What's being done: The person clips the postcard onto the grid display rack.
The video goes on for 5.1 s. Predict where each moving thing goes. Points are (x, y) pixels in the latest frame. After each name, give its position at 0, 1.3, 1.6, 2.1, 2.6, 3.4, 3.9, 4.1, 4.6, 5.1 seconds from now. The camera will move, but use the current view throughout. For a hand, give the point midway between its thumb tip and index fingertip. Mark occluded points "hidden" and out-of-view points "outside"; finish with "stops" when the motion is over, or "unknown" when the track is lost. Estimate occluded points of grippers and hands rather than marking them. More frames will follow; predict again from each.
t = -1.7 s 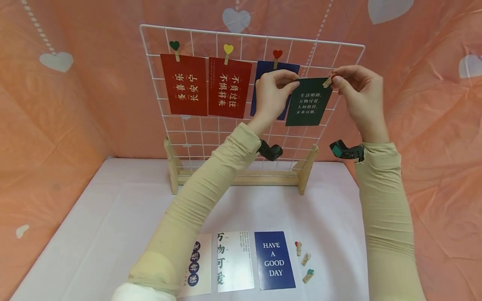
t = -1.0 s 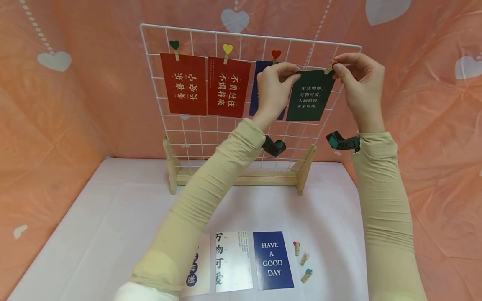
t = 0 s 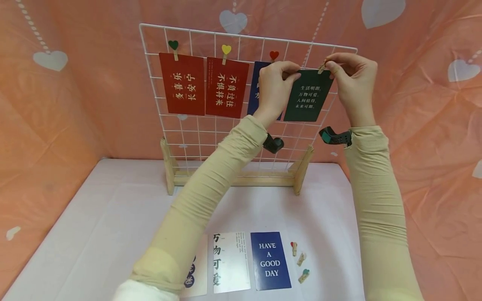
left hand: (299, 70) (301, 67) (299, 67) (295, 69) (293, 77) (275, 119) (252, 139) (242, 151) (220, 169) (202, 188)
right hand: (323, 59) (318, 58) (318, 59) (320, 56) (327, 58) (328, 76) (315, 102) (311, 116) (306, 143) (303, 164)

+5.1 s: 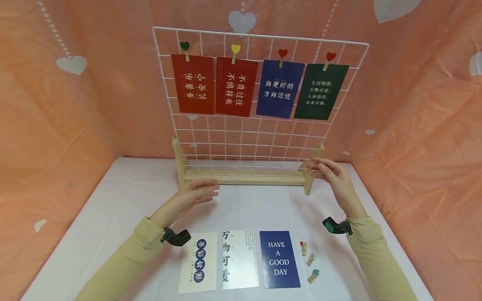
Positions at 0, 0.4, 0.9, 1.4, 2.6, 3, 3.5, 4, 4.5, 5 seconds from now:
left hand: (212, 185) (193, 198) (174, 209) (173, 221) (182, 233) (183, 236) (184, 237) (182, 234) stops
right hand: (312, 162) (308, 176) (304, 189) (306, 205) (307, 227) (306, 229) (306, 231) (306, 234) (304, 242) (300, 244)

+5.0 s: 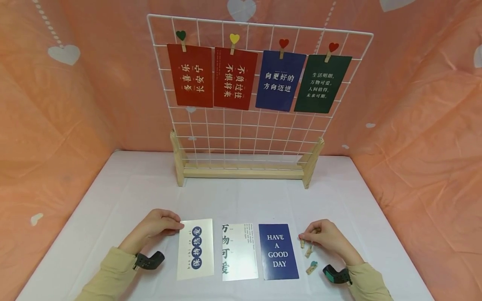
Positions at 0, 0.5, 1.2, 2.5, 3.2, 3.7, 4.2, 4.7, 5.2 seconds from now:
cream postcard with blue circles: (196, 249) (195, 248) (195, 245) (196, 225) (202, 212) (203, 198) (206, 190) (206, 181) (207, 172)
red heart wooden clip: (302, 241) (305, 238) (303, 235) (298, 219) (283, 206) (269, 193) (255, 182) (241, 172) (234, 165)
left hand: (178, 227) (179, 226) (179, 223) (174, 206) (180, 194) (181, 181) (184, 174) (186, 165) (187, 158)
right hand: (299, 238) (299, 234) (299, 231) (294, 216) (280, 203) (267, 190) (253, 178) (240, 171) (232, 164)

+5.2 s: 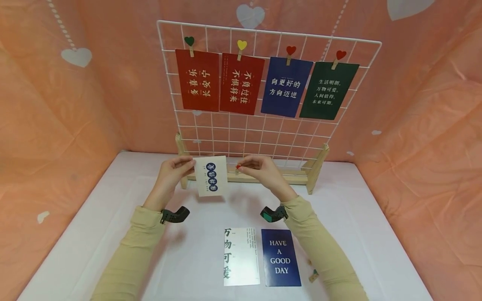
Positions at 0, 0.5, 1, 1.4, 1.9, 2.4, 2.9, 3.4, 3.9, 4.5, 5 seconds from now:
cream postcard with blue circles: (211, 176) (210, 169) (212, 160) (213, 156) (211, 150) (210, 148) (210, 146) stops
red heart wooden clip: (238, 169) (231, 161) (229, 151) (227, 143) (221, 135) (218, 132) (214, 131) (213, 129) (211, 128) (208, 128) (206, 127)
left hand: (191, 160) (191, 154) (193, 145) (194, 141) (193, 134) (191, 132) (191, 131) (190, 129) stops
right hand: (236, 168) (229, 160) (226, 149) (224, 141) (220, 133) (216, 131) (212, 128) (211, 126) (209, 125) (206, 123) (202, 123)

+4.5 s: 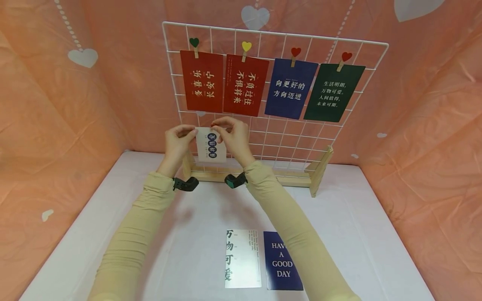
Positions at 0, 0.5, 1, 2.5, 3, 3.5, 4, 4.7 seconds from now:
left hand: (193, 129) (194, 128) (193, 128) (190, 127) (189, 129) (188, 138) (198, 156) (208, 187)
right hand: (209, 124) (206, 124) (204, 123) (207, 124) (215, 126) (221, 134) (236, 147) (266, 165)

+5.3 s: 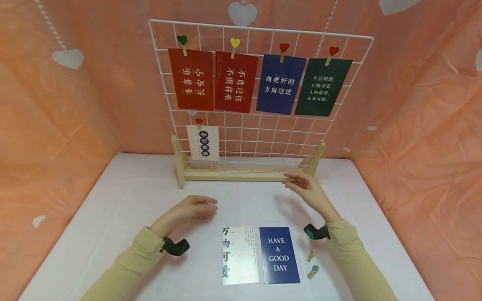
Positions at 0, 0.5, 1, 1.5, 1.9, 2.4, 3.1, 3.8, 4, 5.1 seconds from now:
white postcard with green calligraphy: (240, 255) (240, 255) (240, 255) (240, 255) (240, 255) (240, 255) (240, 255) (238, 247) stops
left hand: (212, 207) (216, 218) (219, 222) (219, 224) (219, 225) (221, 229) (222, 230) (217, 225) stops
right hand: (282, 180) (296, 199) (307, 210) (316, 218) (317, 228) (312, 233) (311, 234) (311, 237) (311, 242) (308, 250)

